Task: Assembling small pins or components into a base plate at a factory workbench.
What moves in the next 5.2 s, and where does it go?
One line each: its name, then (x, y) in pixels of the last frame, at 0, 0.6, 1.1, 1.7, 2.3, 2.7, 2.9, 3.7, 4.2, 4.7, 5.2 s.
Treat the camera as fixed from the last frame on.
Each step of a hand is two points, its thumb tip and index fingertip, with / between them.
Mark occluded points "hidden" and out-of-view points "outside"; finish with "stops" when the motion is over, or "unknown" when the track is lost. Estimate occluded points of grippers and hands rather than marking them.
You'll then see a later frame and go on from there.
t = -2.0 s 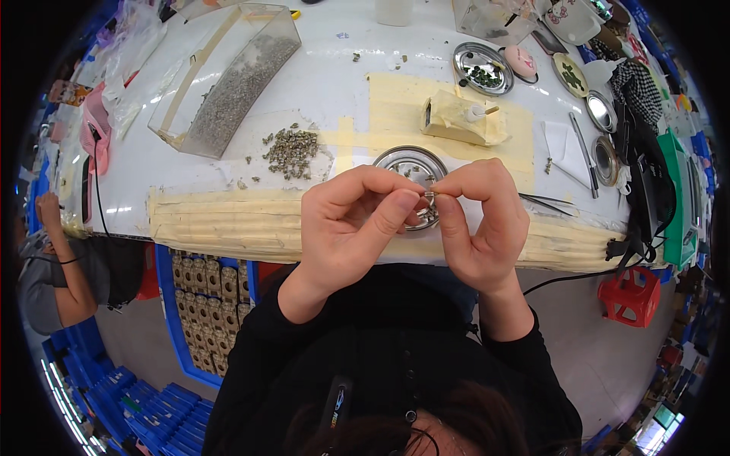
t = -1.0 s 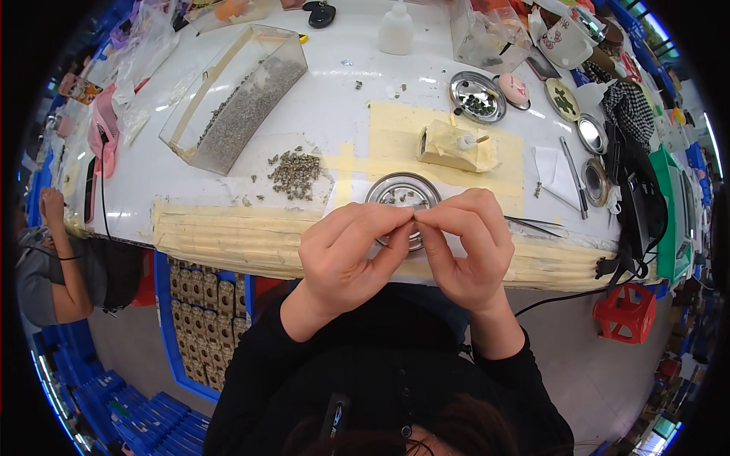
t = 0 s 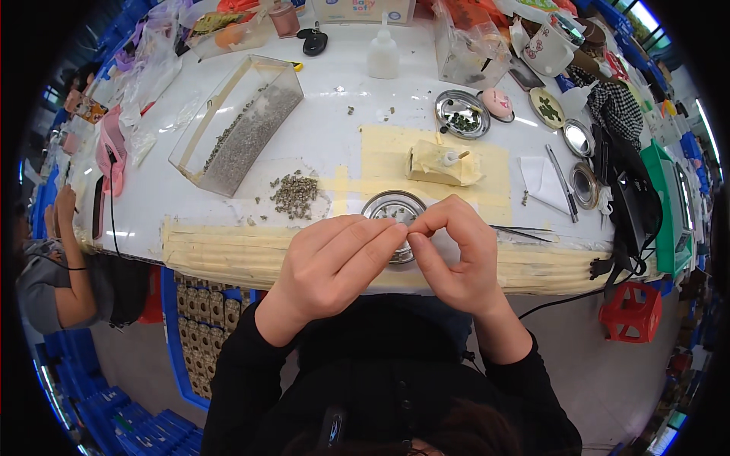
tiny metal component: (407, 230) (411, 224) (409, 225) (419, 219) (414, 209) (440, 204) (439, 180) (427, 192) stops
glue applicator needle with tan handle: (461, 156) (461, 156) (461, 156) (461, 156) (461, 156) (461, 156) (461, 156) (471, 176) (456, 179) stops
left hand: (382, 246)/(397, 225) (399, 227)/(406, 215) (395, 228)/(400, 214) (402, 227)/(408, 213) (397, 213)/(405, 198) (424, 210)/(430, 199) (423, 184)/(431, 175) (410, 197)/(416, 184) stops
right hand: (411, 237)/(418, 235) (417, 226)/(422, 226) (415, 229)/(414, 226) (448, 213)/(457, 204) (490, 179)/(498, 178) (479, 163)/(484, 155) (472, 157)/(479, 147) (494, 173)/(482, 168) (479, 175)/(470, 171) (475, 175)/(467, 170) (481, 173)/(469, 171)

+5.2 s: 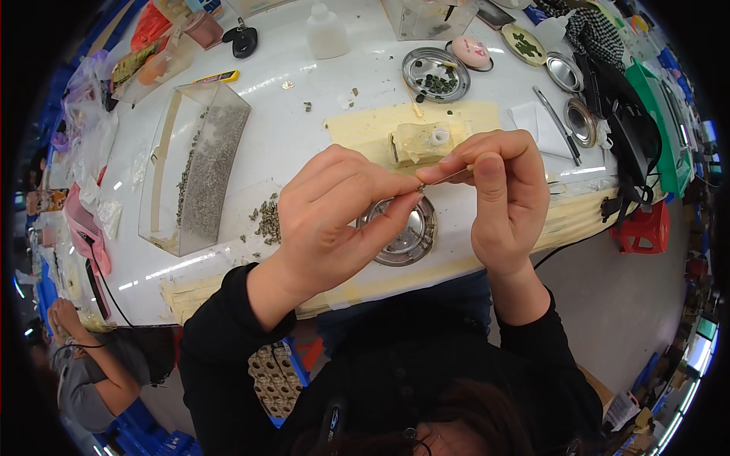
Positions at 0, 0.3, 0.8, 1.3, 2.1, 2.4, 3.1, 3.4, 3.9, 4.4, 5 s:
tiny metal component: (420, 186) (420, 187) (415, 183) (414, 183) (414, 192) (418, 195) (416, 189) (425, 201) (419, 189) (419, 193) (425, 203)
glue applicator needle with tan handle: (459, 172) (479, 160) (441, 126) stops
right hand: (483, 159)/(467, 154) (508, 145)/(486, 146) (452, 123)/(459, 116) (423, 183)/(433, 181) (423, 193)/(420, 187) (427, 194)/(421, 192) (427, 191)/(420, 186) (434, 185)/(422, 187) (427, 183)/(415, 180) (429, 192)/(422, 190) (438, 191)/(422, 191)

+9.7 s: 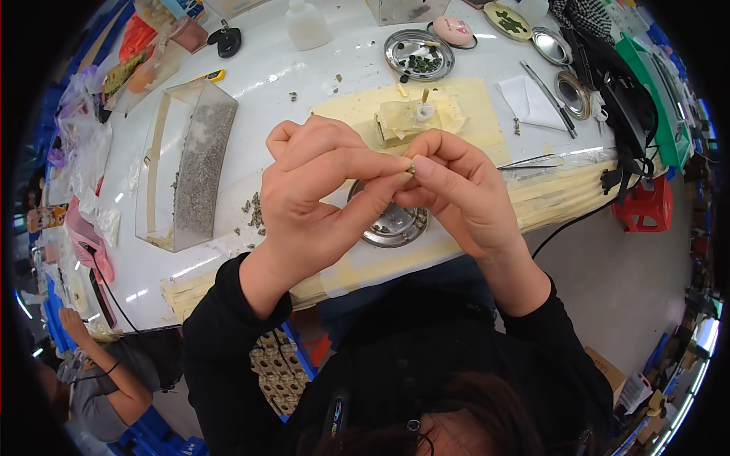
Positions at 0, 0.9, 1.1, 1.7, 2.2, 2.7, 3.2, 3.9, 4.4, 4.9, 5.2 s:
tiny metal component: (412, 169) (419, 172) (418, 168) (423, 171) (434, 163) (428, 159) (444, 176) (435, 160) (439, 160) (434, 152) (438, 153)
left hand: (387, 180)/(393, 165) (392, 183)/(399, 167) (390, 183)/(399, 168) (392, 181)/(404, 167) (404, 175)/(411, 169) (406, 176)/(408, 172) (422, 192)/(425, 183) (415, 179)/(416, 176) (420, 179)/(424, 176) (416, 172)/(415, 174) (418, 173)/(416, 170)
right hand: (423, 157)/(406, 158) (428, 159)/(413, 159) (427, 161)/(412, 161) (430, 161)/(415, 160) (436, 159)/(430, 153) (433, 170)/(440, 154) (452, 163)/(436, 162) (441, 163)/(444, 154) (446, 154)/(434, 153) (449, 151)/(446, 148) (449, 148)/(436, 143)

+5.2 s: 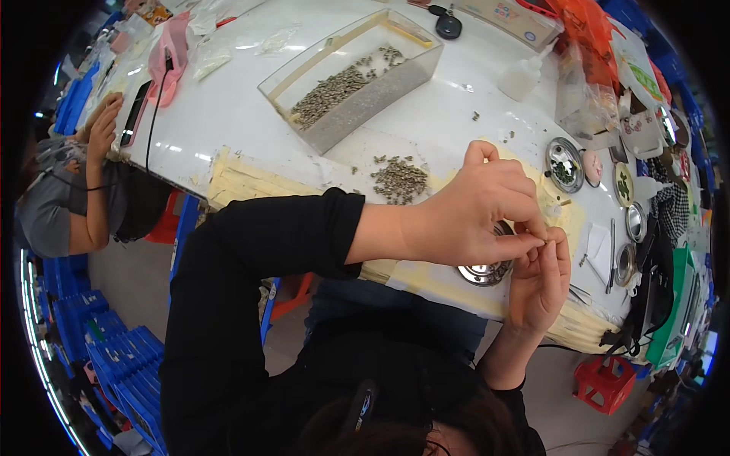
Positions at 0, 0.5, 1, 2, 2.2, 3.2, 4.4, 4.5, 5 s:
tiny metal component: (545, 242) (533, 239) (534, 243) (531, 238) stops
left hand: (528, 244)/(532, 242) (514, 236)/(533, 232) (511, 240)/(531, 235) (510, 233)/(526, 230) (508, 229)/(522, 228) (511, 241)/(521, 242) (511, 239)/(512, 238) stops
right hand: (550, 243)/(544, 233) (540, 240)/(530, 230) (539, 244)/(529, 233) (540, 243)/(531, 235) (535, 246)/(534, 236) (537, 243)/(543, 231) (523, 245)/(535, 238) stops

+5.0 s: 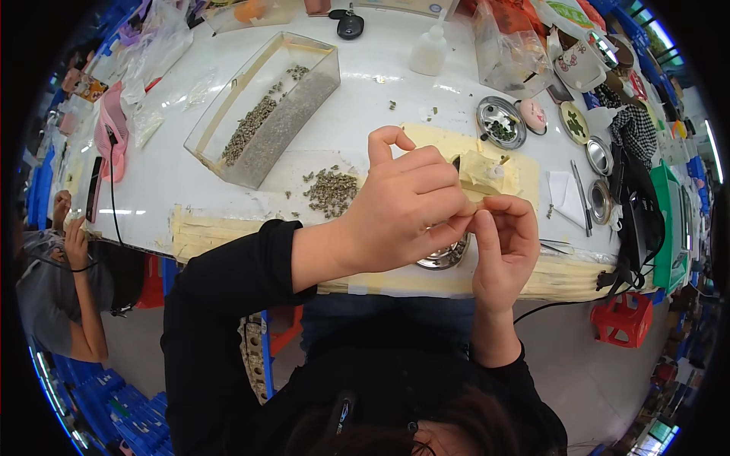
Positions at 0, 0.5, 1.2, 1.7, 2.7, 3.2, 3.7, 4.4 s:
tiny metal component: (477, 209) (480, 215) (478, 208) (480, 211) (483, 212) (482, 208) (472, 210) (486, 164)
left hand: (457, 216)/(456, 218) (457, 220)/(467, 214) (457, 213)/(468, 209) (458, 215)/(471, 205) (462, 216)/(474, 209) (465, 208)/(471, 206) (462, 212)/(469, 208) (476, 178)/(472, 176)

